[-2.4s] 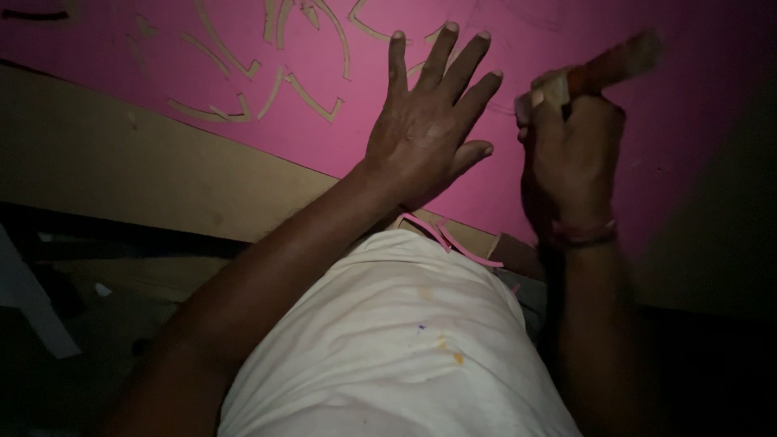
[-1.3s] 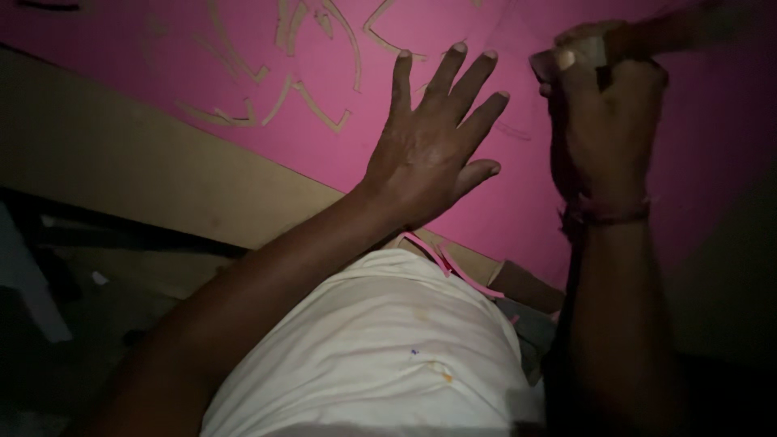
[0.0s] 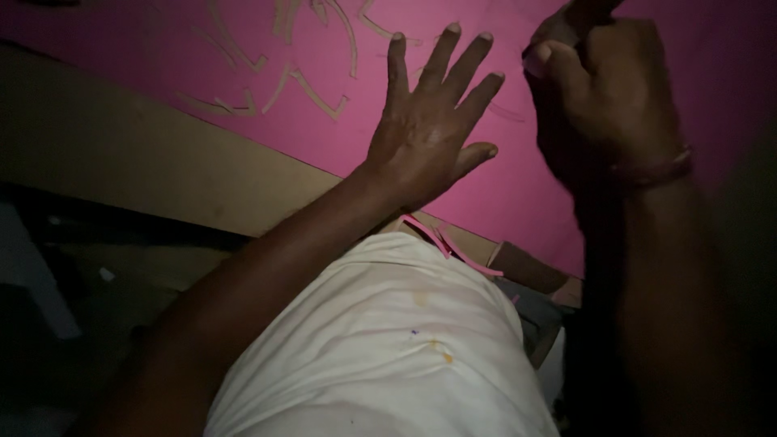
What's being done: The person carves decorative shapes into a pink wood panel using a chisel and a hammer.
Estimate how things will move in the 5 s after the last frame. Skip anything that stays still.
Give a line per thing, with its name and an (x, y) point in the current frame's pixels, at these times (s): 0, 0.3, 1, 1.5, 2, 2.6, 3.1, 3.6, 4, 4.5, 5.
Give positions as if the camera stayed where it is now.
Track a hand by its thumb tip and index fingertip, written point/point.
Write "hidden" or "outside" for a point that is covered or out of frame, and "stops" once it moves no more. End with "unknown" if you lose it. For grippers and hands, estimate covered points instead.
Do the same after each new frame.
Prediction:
wooden-handled carving knife: (580, 17) (585, 20) (594, 40) (594, 73) (656, 72) (621, 13) outside (586, 3) (599, 12) (606, 68) (621, 74)
right hand: (550, 46)/(548, 65) (552, 52)/(542, 71) (550, 68)/(538, 88) (550, 91)/(533, 107) (586, 67)/(572, 67) (556, 31)/(545, 40) (544, 15)/(535, 28) (551, 31)/(549, 55) (555, 41)/(546, 74) (553, 83)/(537, 99) (559, 81)/(544, 90)

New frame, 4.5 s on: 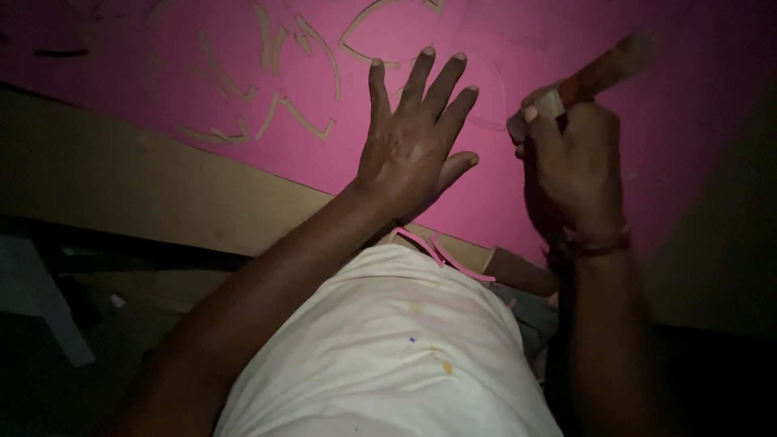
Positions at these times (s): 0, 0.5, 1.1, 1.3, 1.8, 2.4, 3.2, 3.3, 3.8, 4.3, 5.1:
wooden-handled carving knife: (580, 86) (594, 91) (553, 166) (562, 170) (589, 154) (611, 155) (603, 152) (605, 154) (611, 127) (604, 8) (577, 4)
left hand: (473, 161)/(469, 88) (473, 161)/(467, 86) (499, 72)/(496, 65) (506, 62)/(499, 63) (520, 67)/(505, 73) (532, 73)/(513, 82) (527, 94)/(506, 101) (529, 95)/(506, 104) (451, 96)/(449, 59) (463, 134)/(460, 70) (462, 137)/(459, 74)
right hand: (532, 101)/(518, 116) (537, 100)/(524, 108) (518, 129)/(513, 126) (528, 131)/(522, 128) (547, 128)/(539, 129) (566, 129)/(560, 122) (560, 129)/(553, 123) (561, 129)/(553, 124) (559, 116)/(553, 115) (538, 17)/(534, 29) (537, 12)/(520, 30)

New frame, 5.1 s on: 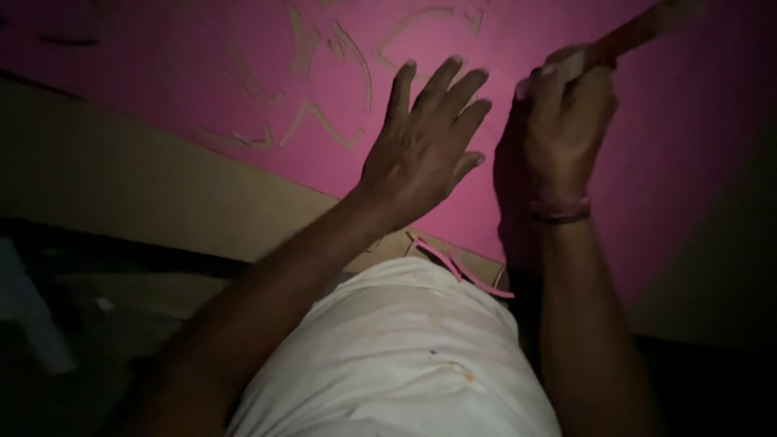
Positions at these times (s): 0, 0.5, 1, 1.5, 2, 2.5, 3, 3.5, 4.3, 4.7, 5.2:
wooden-handled carving knife: (605, 50) (637, 69) (618, 61) (586, 38) (577, 48) (596, 89) (610, 118) (632, 106) (635, 172) stops
left hand: (480, 161)/(485, 101) (482, 157)/(477, 93) (484, 158)/(477, 90) (486, 162)/(476, 89) (480, 165)/(469, 95) (481, 164)/(470, 95) (482, 161)/(468, 93) (515, 80)/(533, 75) (536, 91)/(534, 89) (549, 138)/(546, 135) (530, 132)/(542, 134)
right hand: (566, 53)/(547, 67) (581, 72)/(568, 73) (563, 67)/(555, 65) (553, 59)/(540, 59) (543, 76)/(538, 83) (557, 108)/(542, 116) (568, 126)/(552, 133) (579, 108)/(562, 108) (595, 152)/(588, 143) stops

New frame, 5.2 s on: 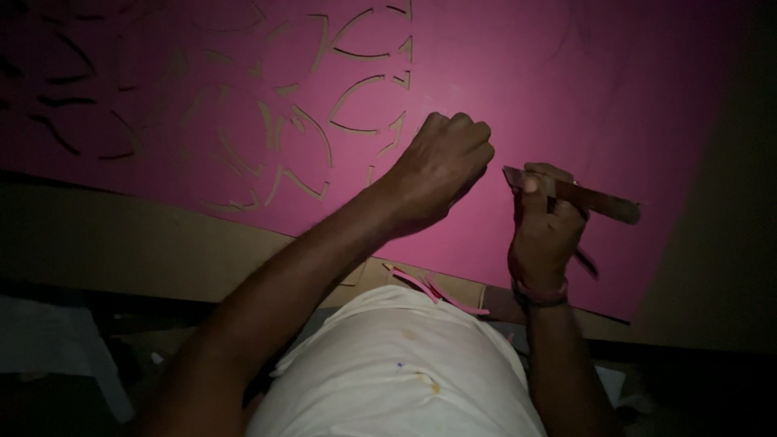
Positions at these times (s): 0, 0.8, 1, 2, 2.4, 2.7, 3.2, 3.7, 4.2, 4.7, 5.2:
wooden-handled carving knife: (572, 194) (566, 191) (566, 190) (570, 191) (559, 182) (530, 149) (490, 139) (477, 139) (502, 155) (476, 128) (475, 117)
thin curved pink strip: hidden (468, 178) (467, 174) (464, 171) (427, 267) stops
left hand: (465, 170)/(473, 171) (448, 200)/(451, 195) (446, 201)/(449, 196) (447, 143)/(446, 144) (393, 217)/(384, 174) (396, 221)/(382, 168) (391, 220)/(373, 165) (390, 215)/(370, 164) (388, 217)/(371, 164) stops
right hand: (530, 176)/(526, 171) (527, 177)/(523, 171) (526, 175)/(521, 172) (529, 177)/(522, 173) (520, 174)/(518, 168) (485, 149)/(480, 154) (449, 148)/(451, 147) (433, 144)/(430, 157) (452, 142)/(449, 142) (430, 141)/(435, 162) (432, 139)/(436, 149)

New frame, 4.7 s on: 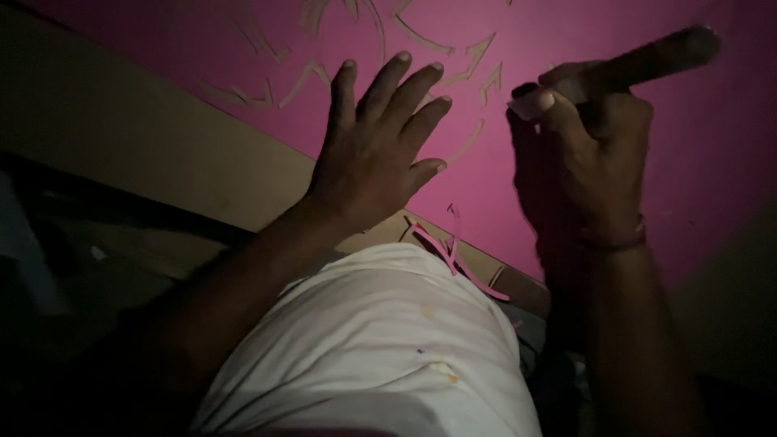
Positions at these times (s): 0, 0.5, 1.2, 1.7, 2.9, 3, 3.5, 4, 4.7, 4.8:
wooden-handled carving knife: (609, 76) (606, 61) (572, 97) (626, 105) (545, 74) (560, 73) (577, 75) (542, 78) (542, 109) (547, 103)
right hand: (539, 81)/(532, 111) (536, 80)/(533, 94) (552, 137)/(543, 120) (556, 103)/(552, 120) (529, 94)/(521, 108) (523, 94)/(513, 107) (531, 97)/(518, 109) (515, 107)/(514, 113) (551, 143)/(531, 124) (557, 143)/(535, 122)

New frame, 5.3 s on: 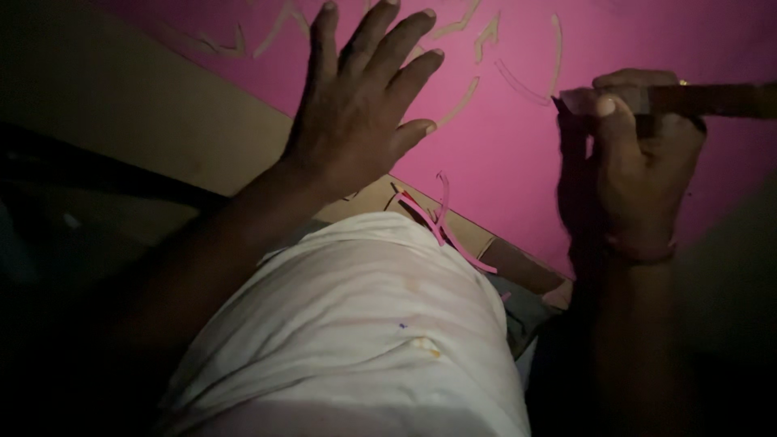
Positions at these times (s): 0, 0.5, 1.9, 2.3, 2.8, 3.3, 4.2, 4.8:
wooden-handled carving knife: (668, 101) (635, 44) (551, 69) (567, 102) (662, 56) (626, 24) (605, 19) outside
left hand: (431, 132)/(433, 57) (418, 105)/(419, 35) (410, 109)/(407, 41) (414, 105)/(407, 34) (418, 102)/(413, 29) (457, 115)/(447, 21) (458, 117)/(444, 17) (459, 112)/(435, 7)
right hand: (603, 96)/(596, 103) (567, 65)/(554, 75) (537, 94)/(540, 87) (549, 92)/(548, 90) (587, 52)/(575, 60) (554, 51)/(545, 61) (545, 58)/(540, 68) (525, 20)/(519, 33)

